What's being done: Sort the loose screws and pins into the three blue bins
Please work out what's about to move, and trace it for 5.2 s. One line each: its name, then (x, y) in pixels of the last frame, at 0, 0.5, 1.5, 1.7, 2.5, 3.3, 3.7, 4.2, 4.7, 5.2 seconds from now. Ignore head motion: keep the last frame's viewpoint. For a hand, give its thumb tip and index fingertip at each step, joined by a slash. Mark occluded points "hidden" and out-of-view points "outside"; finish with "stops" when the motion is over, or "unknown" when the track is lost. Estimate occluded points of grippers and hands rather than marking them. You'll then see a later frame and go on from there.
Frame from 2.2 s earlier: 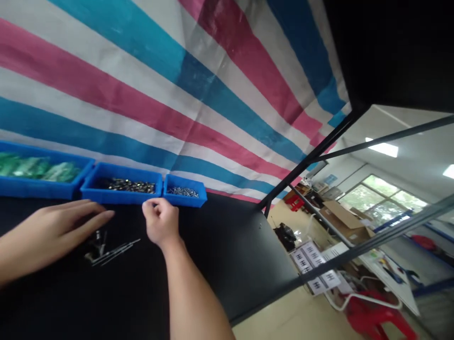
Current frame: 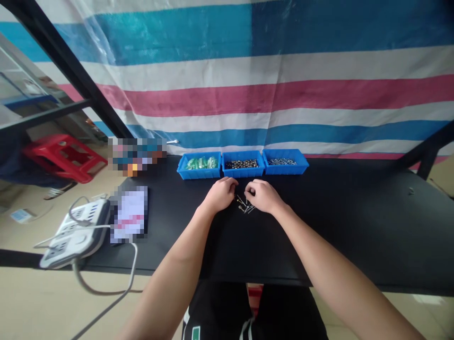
silver metal pin: (247, 196) (246, 195) (246, 184) (266, 164) hidden hidden hidden hidden hidden hidden
silver metal pin: hidden hidden hidden hidden hidden (244, 199) (243, 197) (249, 186) (247, 185) (245, 180)
left hand: (232, 186)/(239, 186) (235, 185)/(240, 186) (242, 179)/(237, 189) (234, 172)/(233, 183) (235, 181)/(235, 182) (236, 183)/(236, 184) (239, 182)/(238, 184) (247, 187)/(248, 185) (247, 188)/(249, 186) (247, 181)/(242, 182)
right hand: (247, 193)/(247, 195) (253, 191)/(248, 191) (252, 185)/(253, 188) (268, 170)/(269, 174) (250, 197)/(247, 190) (250, 197)/(248, 198) (248, 194)/(247, 194) (252, 183)/(255, 192) (249, 184)/(256, 194) (247, 187)/(244, 189)

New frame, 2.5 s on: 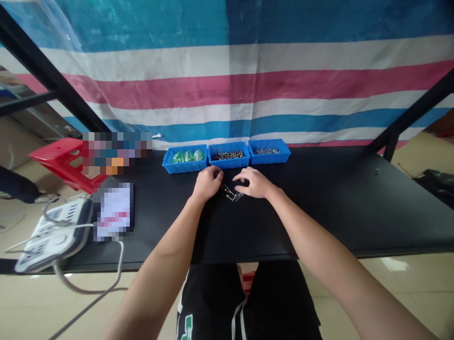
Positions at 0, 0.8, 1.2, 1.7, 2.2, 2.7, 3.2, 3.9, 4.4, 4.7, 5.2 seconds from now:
silver metal pin: hidden (231, 190) (231, 187) (235, 176) (233, 176) (230, 171) (233, 167) (264, 151) hidden hidden hidden
left hand: (222, 173)/(222, 174) (223, 174)/(224, 176) (226, 174)/(225, 175) (233, 177)/(234, 176) (233, 178)/(235, 177) (232, 171)/(228, 172) (233, 171)/(228, 169) (226, 169)/(224, 169) (222, 175)/(224, 174) (224, 176)/(226, 176) (226, 178)/(228, 178)
right hand: (237, 187)/(233, 181) (237, 188)/(235, 188) (235, 185)/(234, 185) (238, 173)/(241, 181) (235, 174)/(242, 183) (233, 177)/(231, 179) (238, 171)/(239, 177) (263, 154)/(266, 149) (234, 188)/(231, 179) (234, 188)/(231, 185) (234, 185)/(233, 188)

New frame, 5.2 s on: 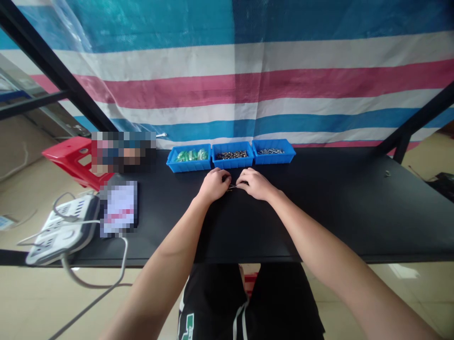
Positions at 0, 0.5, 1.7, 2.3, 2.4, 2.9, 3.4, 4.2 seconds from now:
silver metal pin: (233, 186) (235, 176) (234, 172) (235, 171) (234, 173) (237, 176) (251, 156) (265, 154)
left hand: (229, 178)/(231, 178) (233, 174)/(235, 172) (230, 172)/(228, 175) (232, 173)/(233, 170) (233, 175)/(234, 167) (236, 177)/(234, 169) (223, 166)/(222, 162) (228, 176)/(227, 174)
right hand: (237, 185)/(236, 187) (238, 177)/(237, 181) (238, 177)/(236, 173) (239, 177)/(234, 174) (239, 177)/(233, 173) (238, 179)/(236, 182) (254, 161)/(255, 165) (264, 157)/(263, 154)

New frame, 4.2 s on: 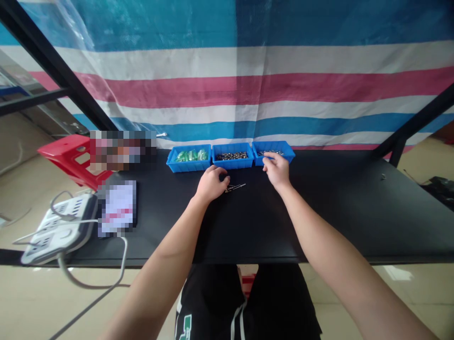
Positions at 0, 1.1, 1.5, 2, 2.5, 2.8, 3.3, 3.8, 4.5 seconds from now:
silver metal pin: hidden (232, 187) (232, 187) (235, 181) (237, 175) (236, 173) (235, 174) (237, 175) (276, 147)
left hand: (228, 177)/(227, 175) (224, 177)/(229, 176) (226, 177)/(230, 176) (231, 176)/(234, 177) (236, 178)/(236, 178) (233, 174)/(231, 177) (232, 171)/(228, 180) (233, 172)/(224, 185) (230, 169)/(224, 182)
right hand: (264, 158)/(263, 155) (237, 185)/(235, 186) (238, 185)/(239, 189) (239, 181)/(239, 184) (241, 175)/(240, 179) (240, 175)/(238, 177) (238, 176)/(240, 180) (241, 176)/(242, 181) (276, 149)/(276, 152)

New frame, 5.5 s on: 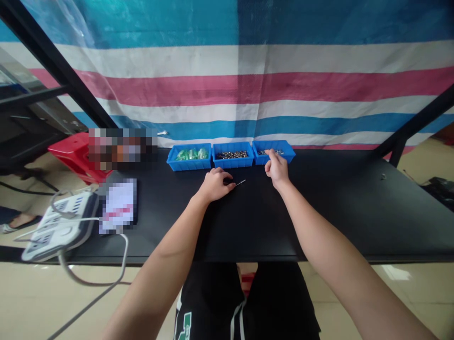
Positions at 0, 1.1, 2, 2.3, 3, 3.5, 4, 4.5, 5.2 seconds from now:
silver metal pin: (240, 182) (238, 182) (242, 166) hidden hidden hidden hidden hidden hidden
silver metal pin: hidden (240, 187) (240, 187) (240, 187) (240, 187) (240, 187) (239, 186) (237, 185) (238, 177)
left hand: (234, 184)/(232, 180) (232, 181)/(235, 183) (232, 171)/(230, 167) (231, 172)/(230, 169) (231, 176)/(231, 175) (234, 188)/(232, 184) (233, 185)/(231, 186) (233, 185)/(231, 186) (236, 182)/(236, 180)
right hand: (271, 148)/(263, 153) (238, 183)/(237, 185) (249, 169)/(249, 171) unknown

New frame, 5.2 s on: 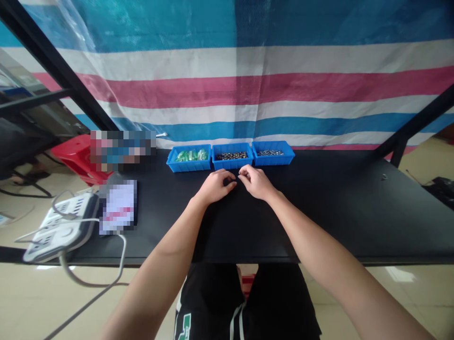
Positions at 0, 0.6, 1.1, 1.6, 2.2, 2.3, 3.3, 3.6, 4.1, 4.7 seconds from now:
silver metal pin: (238, 178) (236, 178) (237, 176) (237, 172) (254, 156) (263, 151) hidden hidden hidden hidden
small dark screw: hidden hidden hidden hidden (226, 189) (226, 189) hidden hidden (233, 183) (234, 180)
left hand: (235, 183)/(236, 181) (237, 183)/(236, 182) (235, 178)/(235, 180) (234, 175)/(232, 181) (231, 170)/(224, 183) (231, 170)/(224, 183) (228, 189)/(227, 186) (230, 188)/(231, 185) (233, 186)/(235, 184) (235, 180)/(233, 179)
right hand: (241, 177)/(239, 176) (237, 179)/(236, 181) (240, 174)/(238, 176) (240, 173)/(238, 175) (258, 160)/(258, 166) (266, 156)/(265, 161) (252, 166)/(251, 159) (240, 176)/(238, 173) (237, 182)/(234, 181) (237, 179)/(236, 182)

